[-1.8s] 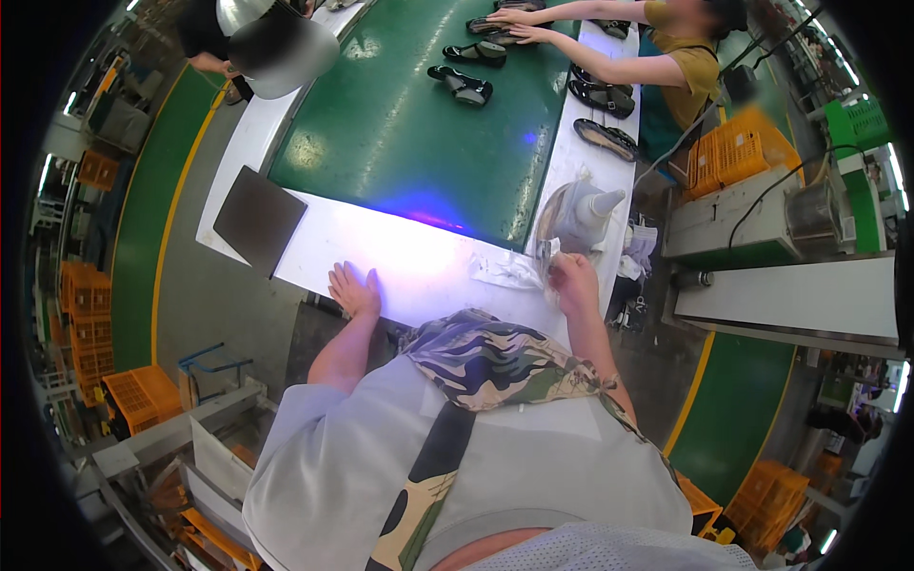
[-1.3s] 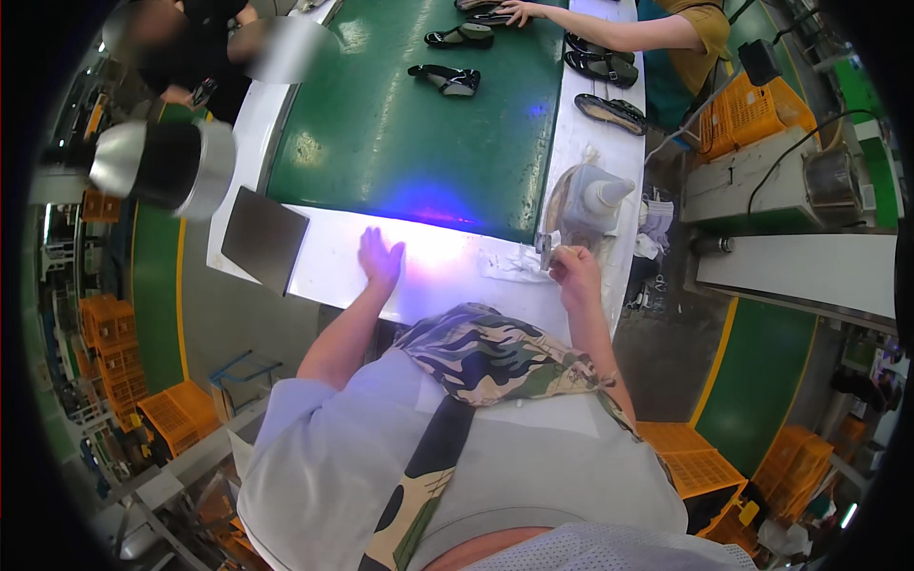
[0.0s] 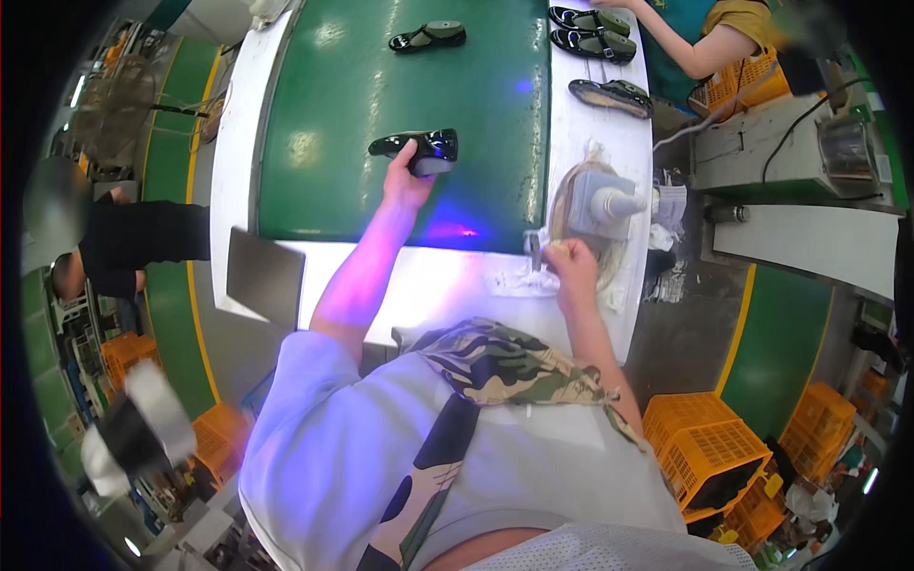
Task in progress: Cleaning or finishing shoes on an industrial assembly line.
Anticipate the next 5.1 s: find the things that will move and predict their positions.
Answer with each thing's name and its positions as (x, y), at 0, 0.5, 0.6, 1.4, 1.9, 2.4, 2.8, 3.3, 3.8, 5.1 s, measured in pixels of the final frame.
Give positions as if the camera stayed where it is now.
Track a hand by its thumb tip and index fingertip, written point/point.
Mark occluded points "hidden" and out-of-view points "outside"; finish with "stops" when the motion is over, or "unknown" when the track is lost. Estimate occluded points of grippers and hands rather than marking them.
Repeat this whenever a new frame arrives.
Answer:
small brush wrapped with cloth: (538, 250) (497, 214) (465, 215) (365, 297) (417, 256) (434, 238) (421, 252) (419, 294) (436, 335) (357, 361)
glossy black wedge shoe: (417, 148) (347, 335) (355, 390) (351, 428) (390, 336) (406, 352) (405, 385) (403, 400) (405, 396) (308, 444)
left hand: (413, 142)/(417, 138) (397, 290)/(367, 261) (381, 312)/(343, 295) (359, 329)/(329, 329) (386, 272)/(378, 254) (409, 325)/(402, 282) (414, 347)/(410, 306) (409, 348)/(414, 309) (400, 339)/(406, 311) (331, 395)/(323, 377)
right hand: (548, 247)/(555, 248) (504, 212)/(514, 209) (470, 217)/(481, 208) (376, 301)/(384, 282) (431, 262)/(447, 250) (447, 245)/(467, 235) (440, 252)/(456, 243) (436, 290)/(447, 283) (453, 333)/(462, 323) (362, 357)/(361, 346)

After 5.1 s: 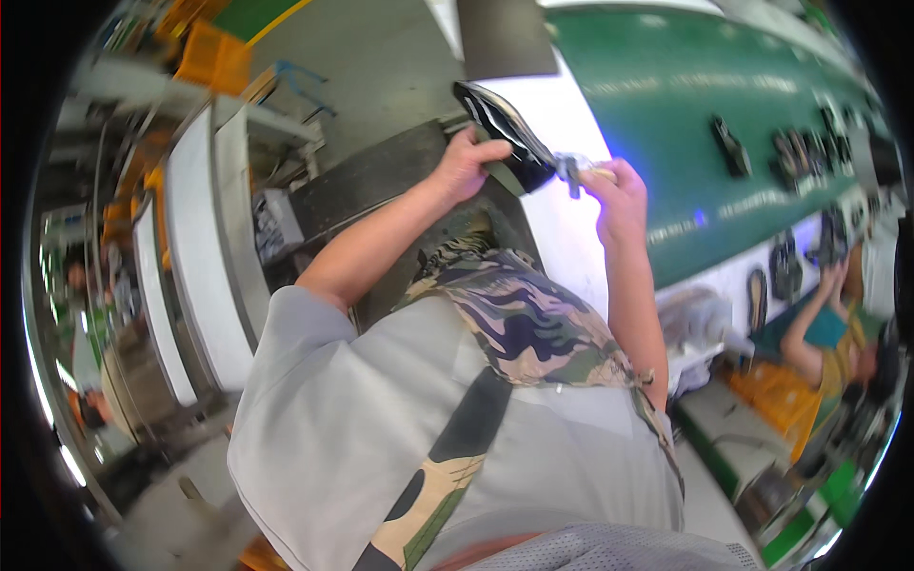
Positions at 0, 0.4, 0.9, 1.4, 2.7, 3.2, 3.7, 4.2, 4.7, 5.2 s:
small brush wrapped with cloth: (574, 170) (544, 170) (580, 198) (636, 236) (661, 300) (679, 255) (700, 177) (671, 225) (674, 224) (621, 202)
glossy black wedge shoe: (506, 136) (269, 181) (224, 341) hidden hidden hidden hidden hidden hidden (191, 384)
glossy black wedge shoe: (731, 147) (731, 147) (731, 147) (731, 147) (713, 158) (655, 94) (616, 159) (620, 221) (603, 227) (554, 228)
left hand: (507, 146)/(513, 131) (316, 160)/(308, 141) (205, 329)/(201, 332) (376, 103)/(363, 97) (719, 167)/(713, 168) (647, 95)/(662, 97) (630, 165)/(652, 134) (630, 223)/(655, 201) (572, 258)/(604, 223) (542, 260)/(567, 222)
right hand: (586, 175)/(597, 172) (556, 168)/(563, 166) (585, 199)/(588, 197) (648, 241)/(650, 246) (666, 305)/(666, 314) (686, 257)/(688, 267) (705, 187)/(712, 194) (672, 237)/(684, 235) (675, 236)/(689, 235) (629, 212)/(647, 213)

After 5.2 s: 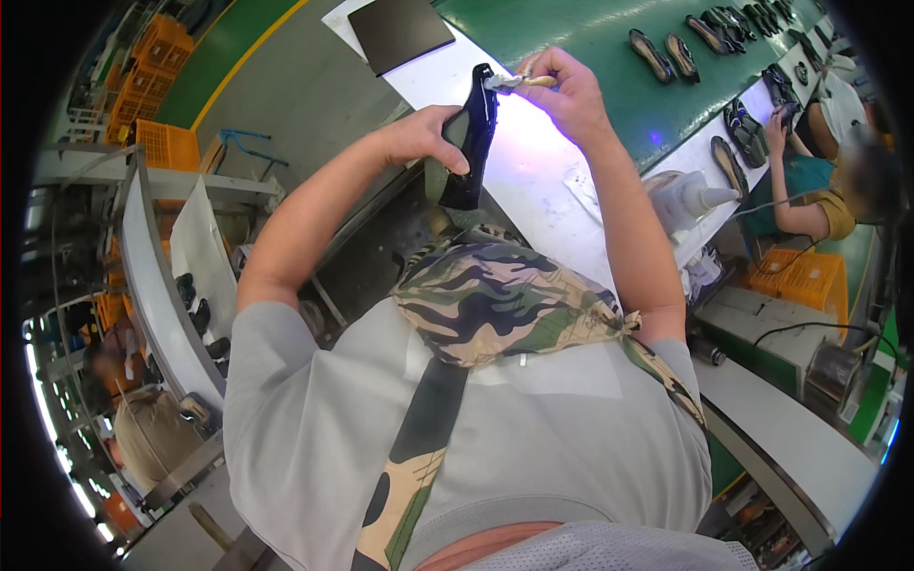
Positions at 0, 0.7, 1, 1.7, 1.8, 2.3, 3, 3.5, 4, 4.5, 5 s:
small brush wrapped with cloth: (507, 83) (447, 119) (429, 99) (387, 117) (398, 125) (472, 130) (462, 136) (464, 143) (515, 132) (639, 186) (635, 210)
glossy black wedge shoe: (196, 414) (196, 414) (196, 414) (196, 414) (196, 414) (192, 412) (189, 410) (178, 403) hidden hidden hidden
glossy black wedge shoe: (466, 140) (382, 108) (352, 109) (241, 160) (174, 195) (130, 360) (137, 341) (137, 341) hidden hidden hidden
glossy black wedge shoe: (651, 56) (651, 56) (651, 56) (651, 56) (651, 56) (651, 56) (651, 56) (651, 56) (651, 56) (651, 56) (627, 69)
left hand: (463, 170)/(479, 134) (389, 112)/(401, 102) (352, 118)/(368, 102) (281, 156)/(263, 141) (213, 179)/(200, 171) (128, 341)/(133, 347) (178, 413)/(177, 413) (173, 384)/(166, 388) (99, 168)/(90, 166) (572, 75)/(553, 80) (624, 56)/(607, 61)
right hand: (518, 88)/(536, 82) (460, 118)/(472, 106) (435, 100)/(446, 92) (397, 106)/(399, 104) (407, 110)/(409, 108) (479, 122)/(482, 121) (465, 129)/(468, 127) (471, 136)/(478, 132) (524, 130)/(530, 132) (645, 192)/(651, 198) (638, 216)/(644, 223)

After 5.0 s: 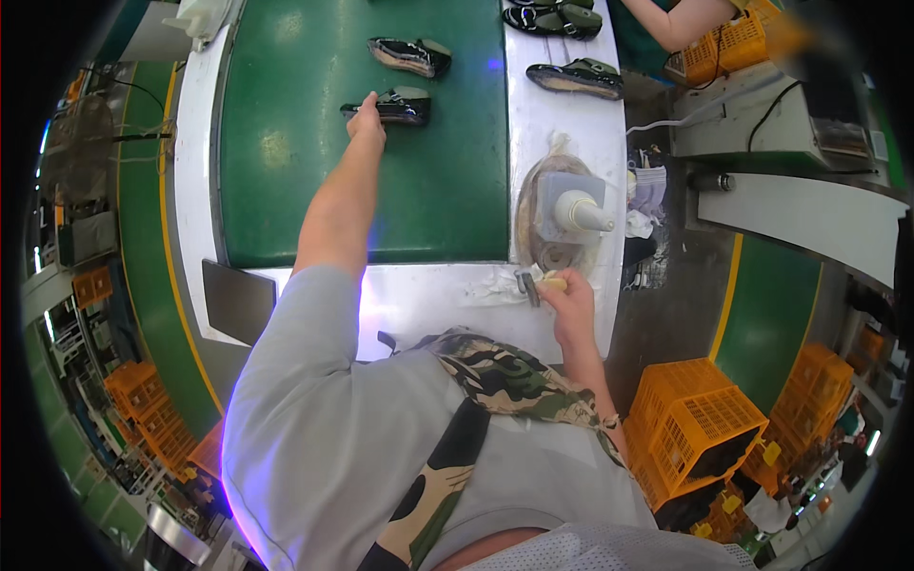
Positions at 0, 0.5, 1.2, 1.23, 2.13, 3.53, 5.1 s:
small brush wrapped with cloth: (534, 284) (497, 264) (509, 259) (510, 254) (312, 322) (346, 363) (365, 367)
glossy black wedge shoe: (388, 108) (386, 135) (314, 253) (301, 274) (321, 477) (324, 452) outside
left hand: (374, 91)/(372, 109) (389, 120)/(390, 134) (340, 231)/(343, 196) (330, 246)/(334, 205) (320, 357)/(292, 362) (332, 382)/(329, 345) outside
right hand: (542, 288)/(552, 285) (503, 263)/(515, 261) (511, 265)/(523, 262) (510, 259)/(522, 256) (322, 322)/(326, 307) (357, 359)/(357, 349) (364, 363)/(362, 354)

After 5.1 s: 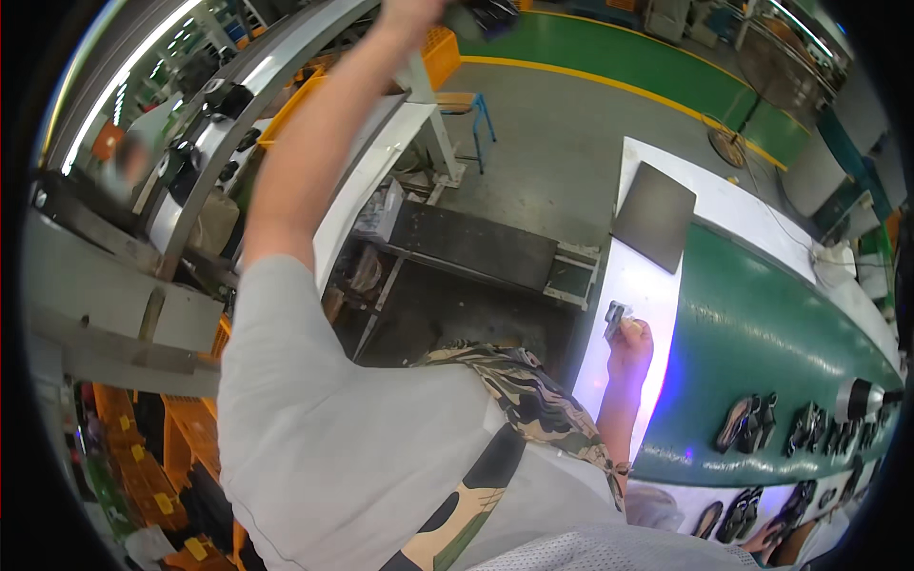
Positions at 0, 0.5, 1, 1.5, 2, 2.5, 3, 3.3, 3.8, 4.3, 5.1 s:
small brush wrapped with cloth: (617, 318) (616, 337) (646, 411) (603, 494) (627, 479) (624, 484) (648, 474) (708, 432) (724, 346) (731, 366) (702, 358)
glossy black wedge shoe: (483, 14) (269, 57) hidden hidden hidden hidden hidden hidden hidden hidden hidden
glossy black wedge shoe: (734, 424) (734, 424) (734, 424) (734, 414) (735, 403) (712, 386) (736, 376) (729, 360) (715, 335) (710, 352) (688, 350)
left hand: outside (263, 20)/(250, 20) (636, 177)/(621, 166) (721, 416)/(740, 396) (703, 414)/(729, 395) (705, 391)/(701, 381) (723, 362)/(728, 369) (692, 367)/(726, 356) (690, 331)/(721, 320) (675, 344)/(711, 338) (663, 347)/(677, 346)
right hand: (624, 321)/(631, 323) (620, 335)/(624, 337) (649, 415)/(649, 421) (604, 496)/(599, 505) (627, 483)/(622, 492) (625, 487)/(621, 496) (648, 477)/(645, 486) (704, 436)/(703, 446) (722, 353)/(728, 362) (727, 373)/(735, 383) (698, 370)/(707, 379)

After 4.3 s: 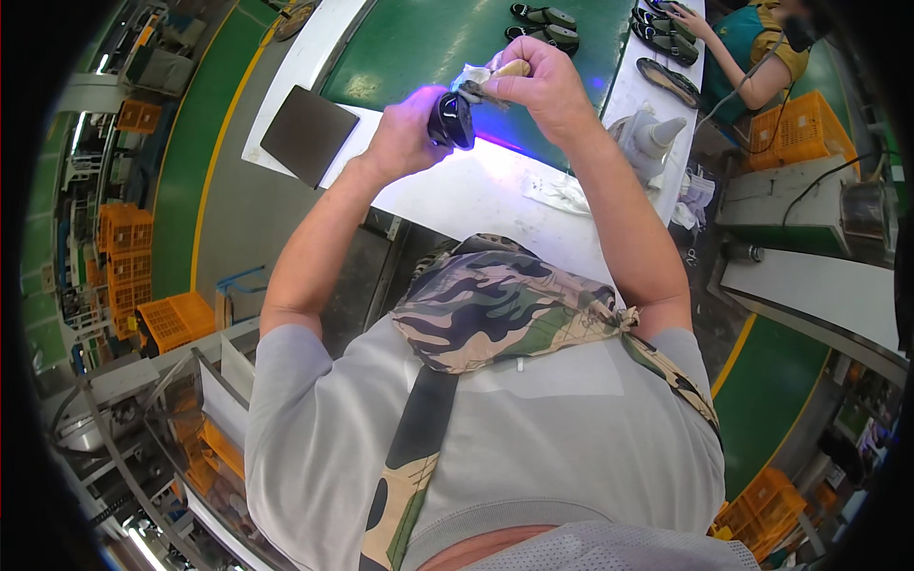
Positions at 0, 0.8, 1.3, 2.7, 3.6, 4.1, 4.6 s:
small brush wrapped with cloth: (480, 80) (468, 110) (478, 157) (357, 197) (393, 227) (439, 205) (469, 182)
glossy black wedge shoe: (451, 120) (456, 156) (423, 177) (144, 335) hidden hidden hidden
left hand: (449, 137)/(447, 94) (447, 160)/(453, 133) (416, 156)/(418, 140) (187, 300)/(161, 292) unknown
right hand: (488, 86)/(503, 75) (482, 115)/(495, 105) (488, 158)/(499, 145) (368, 190)/(367, 191) (392, 218)/(394, 219) (438, 194)/(442, 189) (475, 170)/(482, 176)

